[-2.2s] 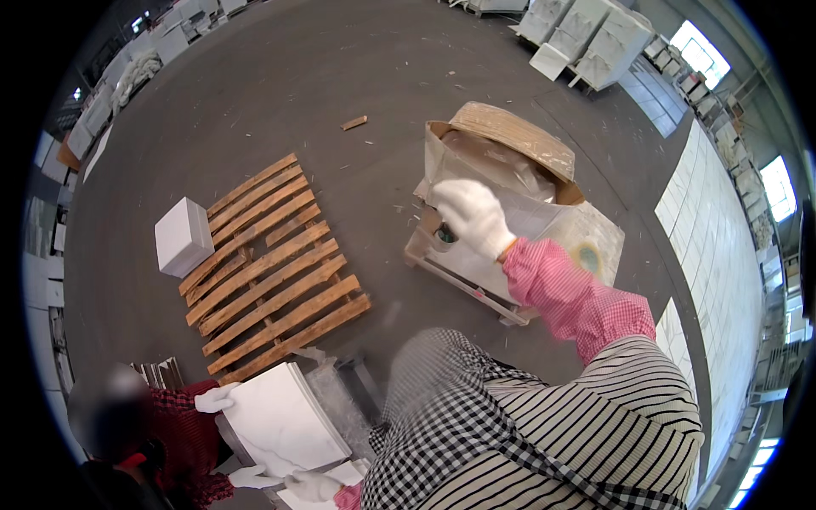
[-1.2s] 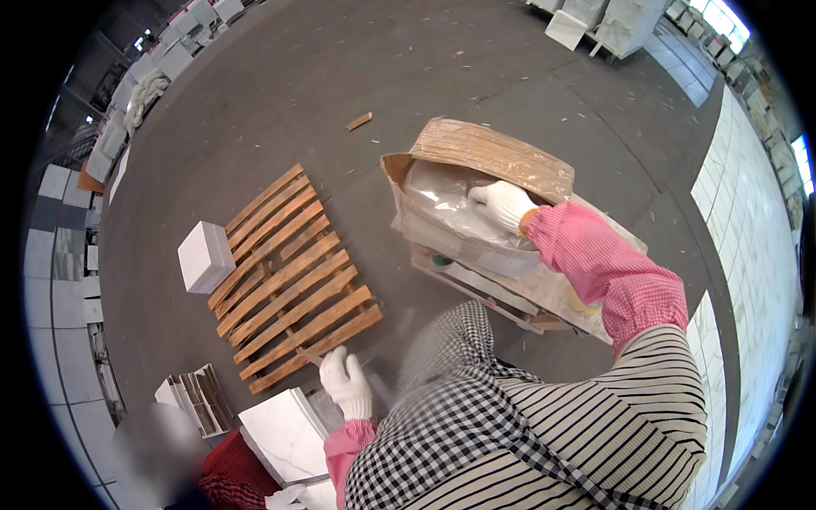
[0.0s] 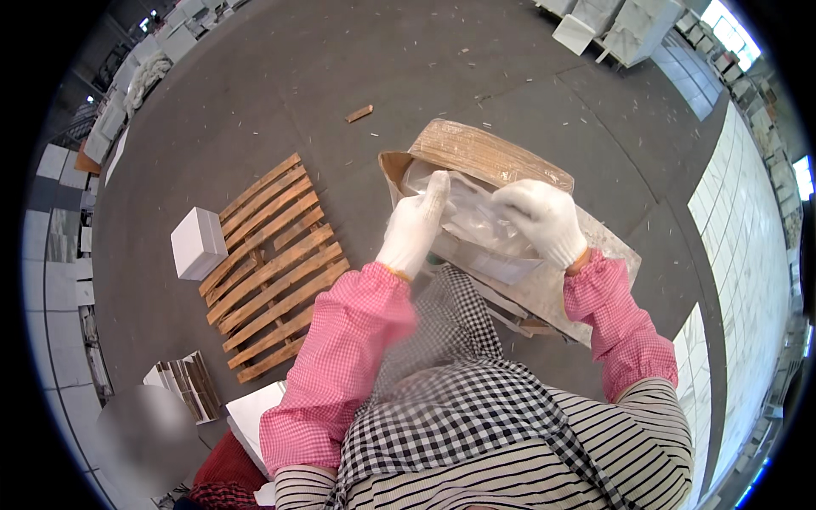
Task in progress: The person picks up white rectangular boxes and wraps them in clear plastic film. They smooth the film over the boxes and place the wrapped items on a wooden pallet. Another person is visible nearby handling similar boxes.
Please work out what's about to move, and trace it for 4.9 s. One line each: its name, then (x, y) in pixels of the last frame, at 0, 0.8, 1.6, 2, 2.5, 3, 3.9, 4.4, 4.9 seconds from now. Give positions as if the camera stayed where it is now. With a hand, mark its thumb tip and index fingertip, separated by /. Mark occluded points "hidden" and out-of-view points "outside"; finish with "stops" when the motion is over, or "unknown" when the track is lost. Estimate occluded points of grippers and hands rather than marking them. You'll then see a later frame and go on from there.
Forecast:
clear plastic film sheet: (472, 214) (465, 230) (381, 189) (279, 207) (230, 278) (272, 359) (269, 383) (236, 380) (220, 384)
left hand: (441, 178)/(448, 209) (471, 214)/(467, 212) (277, 201)/(280, 202) (237, 288)/(240, 284) (268, 336)/(263, 327) (252, 388)/(252, 378) (225, 398)/(227, 392) (233, 414)/(230, 409) (213, 420)/(211, 415)
right hand: (504, 213)/(500, 206) (462, 202)/(457, 203) (614, 191)/(616, 195) (490, 221)/(491, 218) (269, 252)/(242, 254) (242, 318)/(237, 316) (270, 353)/(271, 345) (251, 382)/(248, 378) (224, 349)/(223, 346)

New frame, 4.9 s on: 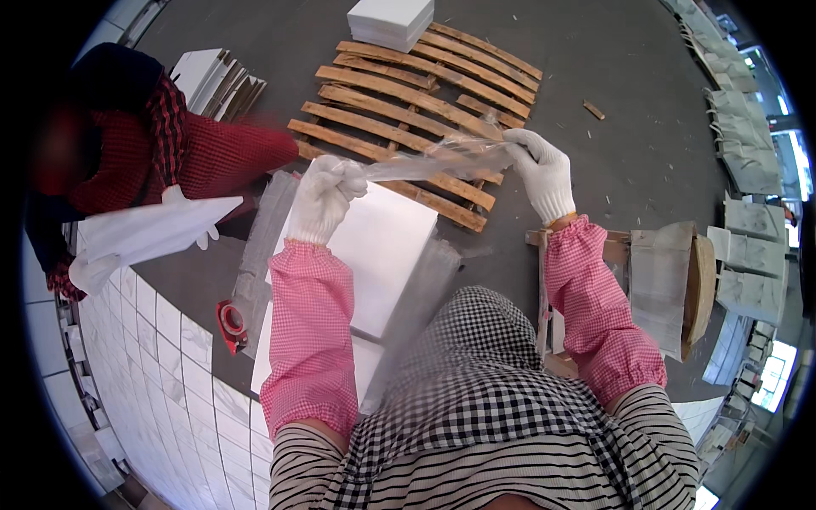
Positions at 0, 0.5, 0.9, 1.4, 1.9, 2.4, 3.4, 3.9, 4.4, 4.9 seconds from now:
clear plastic film sheet: (440, 158) (509, 92) (484, 125) (361, 200) (343, 248) (348, 253) (353, 244) (377, 261) (369, 285) hidden
left hand: (338, 171)/(343, 163) (432, 136)/(424, 121) (394, 137)/(399, 132) (290, 245)/(292, 241) (286, 284)/(288, 276) (298, 291)/(295, 283) (337, 281)/(295, 269) (326, 283)/(276, 268) (328, 303)/(278, 271) (316, 305)/(277, 270)
right hand: (510, 148)/(505, 141) (539, 162)/(542, 130) (509, 181)/(507, 172) (387, 264)/(380, 256) (371, 288)/(366, 279) (373, 312)/(367, 295) (335, 312)/(330, 293) (394, 289)/(398, 251) (394, 325)/(382, 321) (396, 350)/(384, 344)

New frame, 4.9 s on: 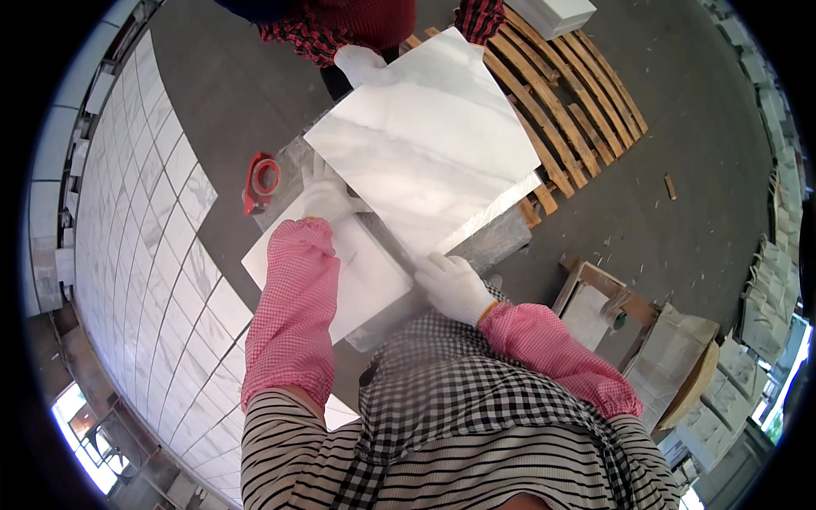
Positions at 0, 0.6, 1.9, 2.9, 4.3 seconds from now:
clear plastic film sheet: hidden hidden hidden (695, 383) (693, 301)
left hand: (369, 204)/(349, 149) (333, 189)/(312, 165) (442, 184)/(405, 166) (663, 330)/(665, 308) (689, 306)/(685, 299)
right hand: (433, 291)/(424, 278) (429, 292)/(424, 279) (695, 337)/(699, 331) (684, 398)/(684, 397) (634, 327)/(632, 320)

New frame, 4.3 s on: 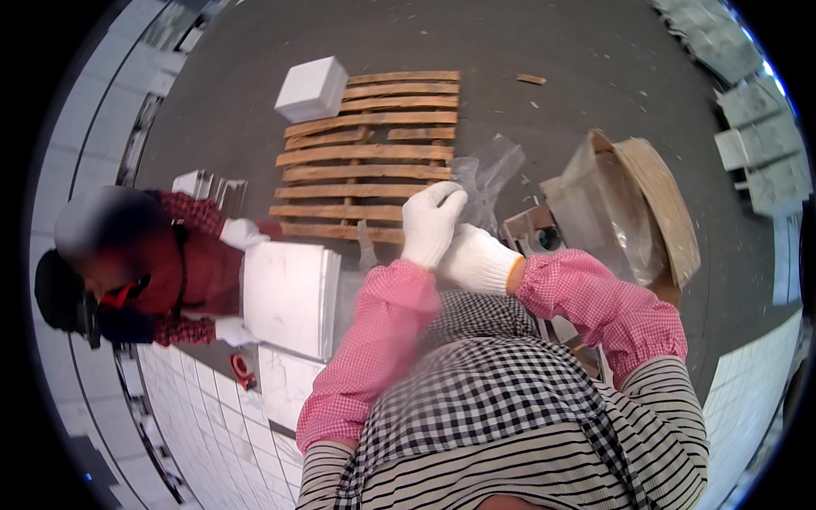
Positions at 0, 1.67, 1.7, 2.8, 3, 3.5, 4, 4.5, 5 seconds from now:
clear plastic film sheet: (485, 178) (283, 288) (282, 287) (284, 282) (284, 296) (286, 294) (288, 280) (287, 285) (308, 288)
left hand: (460, 197)/(460, 194) (254, 322)/(255, 324) (254, 322)/(255, 324) (284, 309)/(270, 303) (293, 307)/(270, 309) (298, 308)/(270, 308) (299, 306)/(272, 304) (293, 303)/(266, 305) (283, 327)/(265, 322)
right hand: (450, 269)/(447, 265) (310, 338)/(308, 336) (310, 339)/(308, 336) (283, 328)/(285, 321) (265, 276)/(265, 253) (259, 245)/(263, 242) (264, 305)/(257, 295) (290, 305)/(282, 294) (332, 364)/(318, 352)

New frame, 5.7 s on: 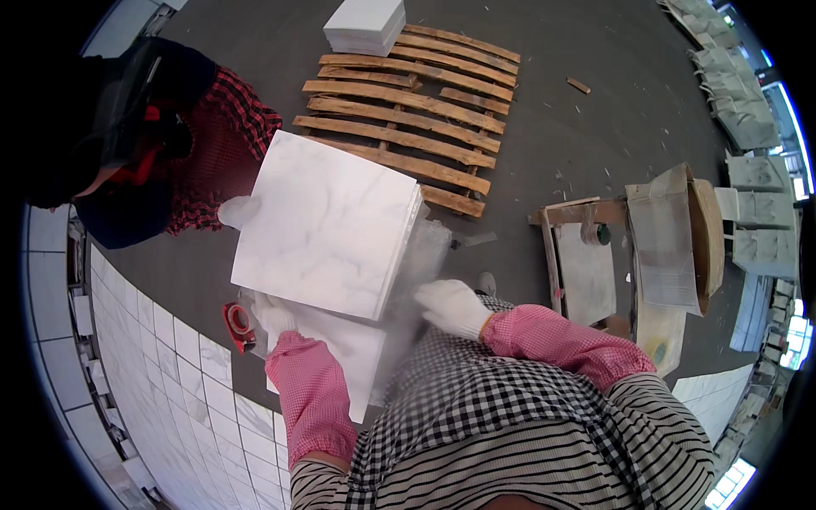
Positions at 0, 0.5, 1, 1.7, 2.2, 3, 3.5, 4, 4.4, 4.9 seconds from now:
clear plastic film sheet: hidden hidden hidden (662, 225) (699, 236) (707, 236) (705, 237) (702, 233) (707, 266) (707, 261)
left hand: (271, 291)/(257, 284) (262, 296)/(260, 299) (393, 237)/(368, 229) (515, 237)/(507, 215) (679, 225)/(672, 213) (719, 227)/(711, 230) (713, 220)/(704, 229) (697, 196)/(689, 191) (724, 253)/(716, 246) (709, 227)/(706, 223)
right hand: (428, 314)/(427, 302) (559, 259)/(562, 243) (695, 245)/(691, 238) (667, 217)/(662, 220) (705, 252)/(703, 246) (715, 236)/(707, 231) (715, 242)/(708, 238) (719, 254)/(714, 250) (720, 259)/(716, 251) (726, 277)/(722, 274)

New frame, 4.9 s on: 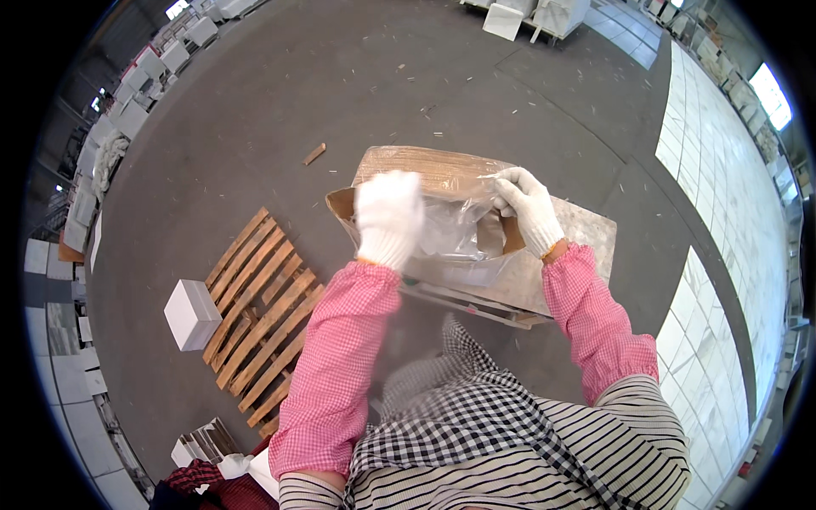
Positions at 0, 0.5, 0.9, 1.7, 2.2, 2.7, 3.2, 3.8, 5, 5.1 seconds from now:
clear plastic film sheet: (456, 217) (447, 215) (411, 254) (238, 350) (256, 439) (292, 479) (297, 479) (300, 480) (298, 487) (302, 478)
left hand: (413, 195)/(409, 196) (408, 222)/(399, 220) (375, 223)/(375, 193) (254, 399)/(255, 395) (281, 475)/(278, 472) (306, 508)/(299, 504) outside (314, 507)/outside (308, 500)/outside (308, 502)/outside
right hand: (500, 182)/(495, 182) (496, 199)/(489, 195) (424, 263)/(412, 259) (286, 355)/(274, 349) (304, 444)/(301, 444) (332, 491)/(329, 490) (349, 500)/(347, 500) (354, 498)/(355, 496) outside/(331, 506) outside

